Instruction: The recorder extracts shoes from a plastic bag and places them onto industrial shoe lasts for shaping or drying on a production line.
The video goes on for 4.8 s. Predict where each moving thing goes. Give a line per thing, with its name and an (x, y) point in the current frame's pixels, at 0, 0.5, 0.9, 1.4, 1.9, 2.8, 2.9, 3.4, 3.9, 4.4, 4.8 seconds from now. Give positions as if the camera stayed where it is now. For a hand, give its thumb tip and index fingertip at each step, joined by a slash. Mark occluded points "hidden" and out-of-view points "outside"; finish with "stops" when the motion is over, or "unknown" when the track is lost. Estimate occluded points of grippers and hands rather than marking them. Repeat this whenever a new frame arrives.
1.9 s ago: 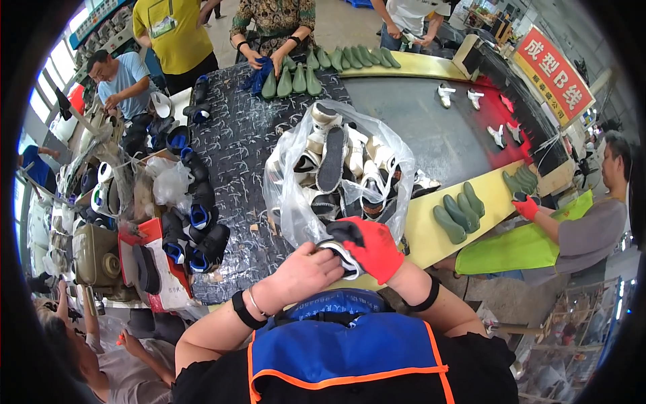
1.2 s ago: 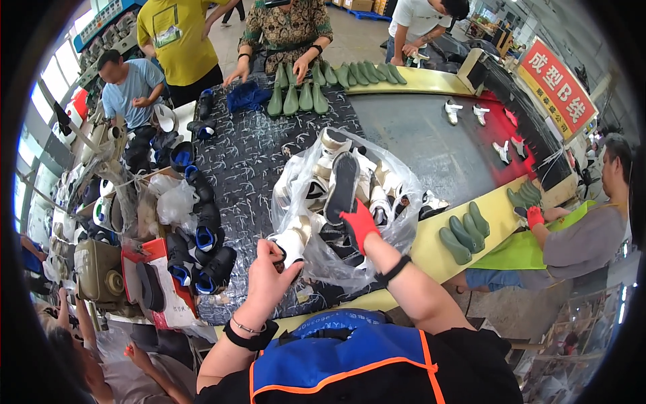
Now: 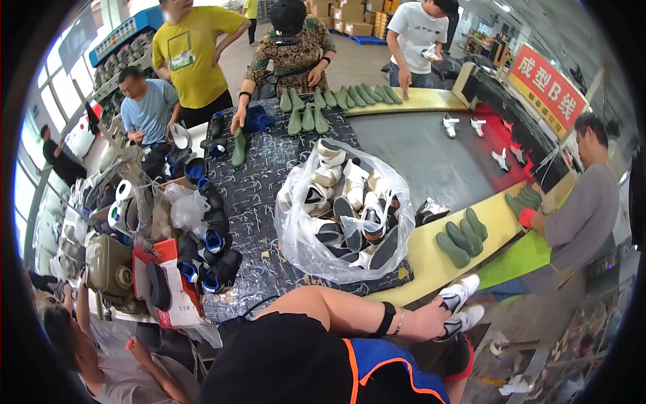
white shoe upper: (457, 294) (431, 346) (443, 329) (396, 278) (394, 269) (391, 269) (389, 268) (383, 281) (374, 260) (353, 258) (424, 255)
white shoe upper: (461, 321) (441, 341) (417, 341) (399, 304) (395, 302) (390, 301) (390, 300) (398, 314) (414, 308) (437, 297) (462, 284)
white shoe upper: hidden hidden hidden hidden outside outside outside outside (432, 297) (433, 131) (433, 131)
white shoe upper: hidden hidden hidden hidden outside outside outside outside (448, 298) (429, 185) (426, 200)
left hand: (433, 334)/(433, 332) (414, 346)/(414, 343) (408, 337)/(408, 337) (379, 298)/(379, 296) (372, 298)/(374, 284) (370, 295)/(375, 280) (367, 294)/(372, 278) (366, 320)/(372, 312) (346, 319)/(360, 299) (328, 315)/(338, 296) (416, 319)/(419, 303)
right hand: (461, 335)/(457, 340) (445, 332)/(454, 323) (422, 349)/(427, 345) outside outside unknown

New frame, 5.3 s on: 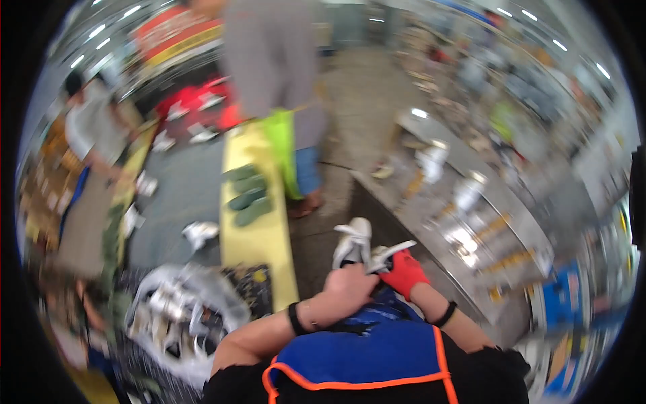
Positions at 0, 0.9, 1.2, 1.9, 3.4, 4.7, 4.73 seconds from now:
white shoe upper: (352, 245) (375, 247) (374, 253) (461, 211) hidden hidden hidden
white shoe upper: (384, 259) (527, 259) (519, 254) (519, 254) hidden hidden hidden
left hand: (369, 299)/(367, 286) (361, 282)/(364, 269) (381, 285)/(384, 278) (326, 295)/(333, 282) (231, 364)/(230, 358) (238, 349)/(230, 352) (239, 349)/(231, 354)
right hand: (383, 273)/(390, 254) (501, 264)/(511, 253) (388, 267)/(386, 245) (462, 226)/(475, 214) (229, 303)/(207, 287) (206, 280)/(198, 259) (206, 271)/(198, 249)

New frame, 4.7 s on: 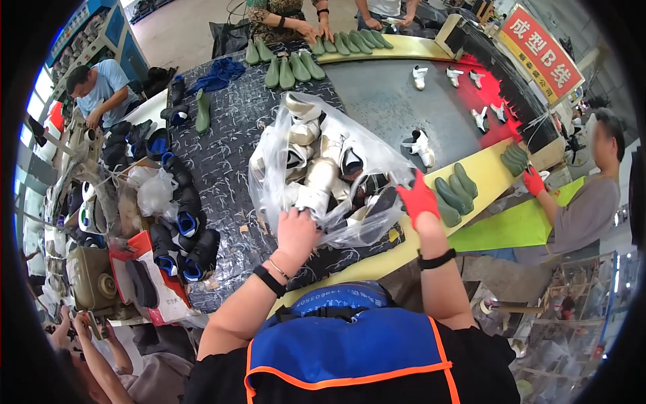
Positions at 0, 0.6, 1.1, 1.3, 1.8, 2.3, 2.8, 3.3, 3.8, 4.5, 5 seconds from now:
white shoe upper: (317, 190) (291, 185) (285, 198) (294, 192) (287, 197) (289, 188) (309, 193) (309, 200) (315, 204) (334, 194) (440, 222)
white shoe upper: hidden hidden hidden hidden hidden hidden hidden hidden (368, 183) (375, 195) (459, 257)
white shoe upper: hidden hidden (301, 121) (301, 121) (347, 113) (324, 146) (326, 140) (326, 140) (326, 140) (326, 140) hidden
left hand: (317, 234)/(308, 226) (299, 215)/(281, 225) (291, 232)/(276, 233) (301, 224)/(287, 226) (295, 226)/(283, 230) (303, 229)/(288, 227) (319, 234)/(304, 229) (319, 239)/(306, 236) (324, 243)/(309, 240) (351, 259)/(360, 236) (427, 295)/(425, 278)
right hand: (399, 186)/(414, 171) (353, 171)/(354, 155) (381, 131)/(381, 122) (352, 136)/(357, 119) (353, 126)/(364, 110) (302, 169)/(314, 154) (395, 178)/(401, 170) (381, 184)/(393, 167) (362, 191)/(386, 178) (370, 243)/(392, 214) (459, 284)/(449, 289)

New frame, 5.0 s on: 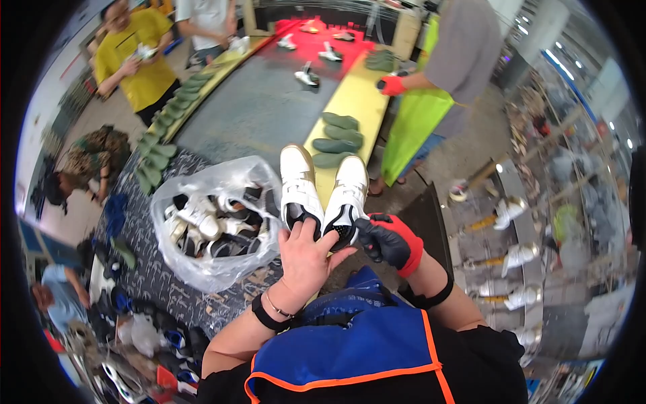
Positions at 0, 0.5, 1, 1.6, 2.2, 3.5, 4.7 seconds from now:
white shoe upper: (299, 190) (412, 214) (413, 244) (427, 221) (393, 234) (311, 203) (280, 218)
white shoe upper: (346, 200) (420, 249) (404, 278) (423, 256) hidden (344, 222) (314, 230)
white shoe upper: (519, 257) (519, 257) (519, 257) (519, 257) (519, 257) (519, 257) (550, 227)
left hand: (348, 254)/(331, 243) (408, 282)/(408, 264) (381, 273)/(382, 270) (389, 278)/(399, 266) (397, 293)/(399, 285) (320, 250)/(317, 238) (301, 259)/(294, 244)
right hand: (368, 221)/(364, 232) (414, 267)/(435, 230) (432, 247)/(438, 226) (453, 235)/(447, 230) (397, 250)/(406, 228) (479, 256)/(482, 254) (549, 242)/(563, 238)

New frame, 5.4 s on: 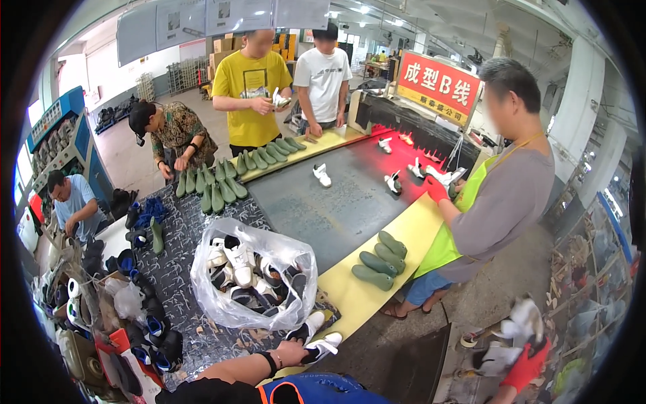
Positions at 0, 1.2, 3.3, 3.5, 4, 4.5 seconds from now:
white shoe upper: (308, 327) (316, 325) (488, 360) (527, 378) (504, 374) (502, 358)
white shoe upper: (322, 347) (341, 343) outside stops
white shoe upper: (500, 359) (260, 180) (260, 180) hidden hidden hidden
white shoe upper: (523, 321) (350, 228) stops
left hand: (301, 366)/(304, 355) (326, 365)/(326, 353) (365, 377)/(378, 373) (362, 374)/(374, 369) (348, 365)/(356, 362) (339, 364)/(342, 360)
right hand: (526, 345)/(541, 336) (343, 349)/(354, 337) (466, 375)/(480, 369) (509, 382)/(520, 378) (482, 383)/(495, 378) (483, 366)/(489, 360)

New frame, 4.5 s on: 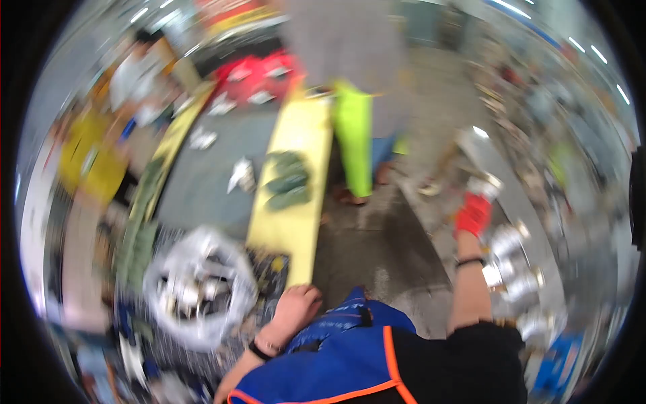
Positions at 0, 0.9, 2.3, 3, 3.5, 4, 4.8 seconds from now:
clear plastic bag of shoes: (200, 288) (216, 294) (218, 281) (218, 281) (218, 281) (216, 279) (215, 276)
white shoe upper: hidden hidden (204, 343) (200, 348) (199, 337) (197, 335) (215, 334)
left hand: (320, 302)/(319, 296) (243, 348)/(240, 344) (231, 357)/(229, 365) (221, 362)/(216, 367) (221, 351)/(214, 355) (220, 352)/(212, 356) (231, 352)/(225, 356)
right hand: (469, 208)/(470, 199) (284, 314)/(264, 306) (202, 298)/(191, 288) (212, 313)/(194, 304) (187, 283)/(182, 276) (190, 255)/(192, 249) (252, 275)/(243, 275)

